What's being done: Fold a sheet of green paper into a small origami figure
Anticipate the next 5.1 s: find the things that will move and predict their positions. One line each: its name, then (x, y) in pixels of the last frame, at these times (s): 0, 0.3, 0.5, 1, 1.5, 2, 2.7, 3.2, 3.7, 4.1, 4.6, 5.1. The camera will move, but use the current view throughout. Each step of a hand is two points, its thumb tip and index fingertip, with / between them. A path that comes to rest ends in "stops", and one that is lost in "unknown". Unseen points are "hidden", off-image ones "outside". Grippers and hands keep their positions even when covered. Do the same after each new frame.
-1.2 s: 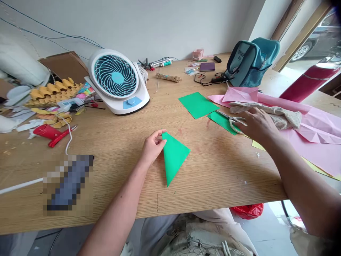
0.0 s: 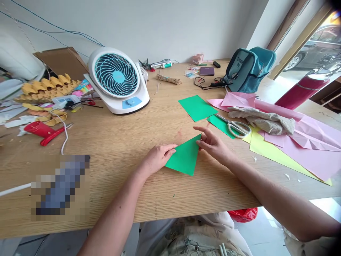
folded green paper triangle: (185, 157) (181, 156) (181, 156) (181, 157) (180, 159) stops
left hand: (175, 150)/(181, 148) (173, 149)/(175, 151) (173, 149)/(173, 153) (173, 149)/(170, 156) (184, 178)/(182, 159) (182, 182)/(180, 155) (173, 166)/(176, 164) (175, 161)/(173, 165) (172, 157)/(167, 165) stops
right hand: (196, 141)/(192, 130) (193, 144)/(190, 137) (192, 149)/(187, 136) (195, 151)/(188, 137) (200, 155)/(197, 152) (193, 165)/(185, 155) (194, 162)/(188, 158) (204, 153)/(200, 154) (201, 152)/(201, 155) (201, 152)/(202, 154) stops

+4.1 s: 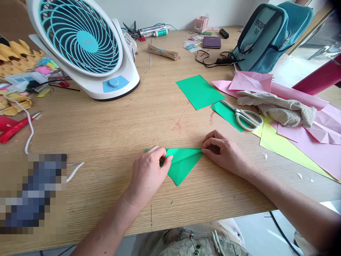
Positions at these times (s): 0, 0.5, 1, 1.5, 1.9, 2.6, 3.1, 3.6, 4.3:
folded green paper triangle: (178, 161) (179, 161) (179, 161) (179, 179) (183, 181) (183, 179) stops
left hand: (168, 156)/(162, 165) (167, 156)/(162, 164) (167, 156)/(163, 165) (168, 171)/(164, 183) (172, 172)/(164, 184) (172, 171)/(164, 182) (171, 169)/(165, 179) stops
right hand: (204, 149)/(205, 152) (209, 149)/(208, 151) (206, 149)/(207, 151) (213, 170)/(213, 175) (224, 200)/(215, 188) (223, 202)/(212, 186) (221, 200)/(211, 183) (221, 200)/(210, 184) (219, 175)/(214, 173)

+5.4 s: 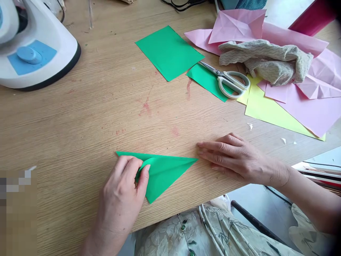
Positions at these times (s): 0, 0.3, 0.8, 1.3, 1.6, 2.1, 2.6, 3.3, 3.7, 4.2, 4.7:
folded green paper triangle: (157, 173) (157, 172) (160, 171) (158, 170) (155, 164) (154, 166) stops
left hand: (144, 164)/(142, 173) (145, 164)/(145, 171) (148, 167)/(163, 156) (174, 166)/(172, 167) (178, 165)/(181, 168) (183, 161)/(183, 164) (186, 159)/(183, 165) (185, 158)/(182, 164) (185, 157)/(182, 163) (189, 160)/(190, 163) (189, 159)/(194, 163)
right hand: (215, 167)/(198, 155) (215, 170)/(198, 159) (220, 169)/(200, 158) (217, 168)/(199, 158) (218, 170)/(200, 159) (213, 178)/(197, 167) (207, 179)/(194, 164) (207, 179)/(195, 164) (207, 179)/(194, 163) (208, 181)/(196, 165) (209, 180)/(197, 165)

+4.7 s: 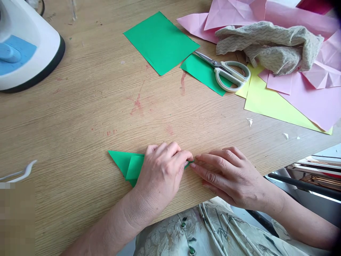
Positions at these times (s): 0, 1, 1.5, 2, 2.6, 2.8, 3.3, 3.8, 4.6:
folded green paper triangle: (147, 168) (146, 169) (145, 168) (145, 168) (146, 169) (146, 169) (151, 176) stops
left hand: (184, 159)/(190, 163) (183, 158)/(187, 162) (181, 160)/(188, 161) (181, 159)/(188, 161) (183, 159)/(188, 159) (176, 162)/(177, 161) (146, 157)/(145, 162) (147, 157)/(144, 161) (143, 155)/(145, 160)
right hand: (205, 180)/(192, 166) (201, 184)/(191, 165) (200, 185)/(189, 165) (199, 185)/(190, 164) (200, 184)/(191, 163) stops

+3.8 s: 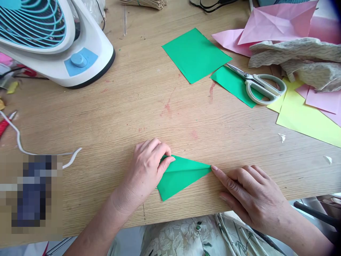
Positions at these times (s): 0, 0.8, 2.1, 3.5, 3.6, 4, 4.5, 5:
folded green paper triangle: (173, 174) (173, 173) (172, 169) (172, 166) stops
left hand: (170, 155)/(168, 159) (168, 153)/(169, 158) (166, 175)/(176, 162) (187, 195)/(195, 166) (187, 196)/(195, 166) (187, 194)/(193, 167) (189, 196)/(195, 166) (195, 208)/(195, 166)
right hand: (222, 191)/(214, 168) (222, 191)/(213, 167) (222, 190)/(214, 167) (216, 193)/(207, 168) stops

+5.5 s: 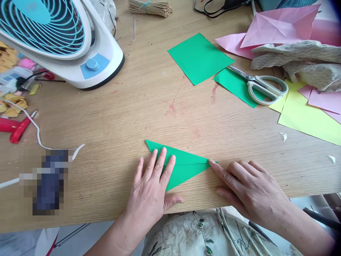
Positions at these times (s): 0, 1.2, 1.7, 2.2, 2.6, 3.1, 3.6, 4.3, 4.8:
folded green paper triangle: (177, 164) (178, 159) (178, 161) (175, 166) (173, 166) (175, 166) (176, 160) (154, 165) (178, 158)
left hand: (187, 201)/(175, 157) (202, 195)/(196, 156) (210, 202)/(205, 158) (175, 192)/(162, 159) (169, 190)/(153, 159) (168, 185)/(145, 156) (174, 199)/(151, 169) (138, 157)/(141, 140) (164, 168)/(174, 159)
right hand: (218, 186)/(211, 163) (229, 181)/(224, 157) (213, 184)/(208, 161) (215, 182)/(212, 160) (202, 168)/(207, 160) (198, 170)/(196, 156) (202, 166)/(203, 162) (184, 160)/(186, 141) (197, 147)/(196, 131)

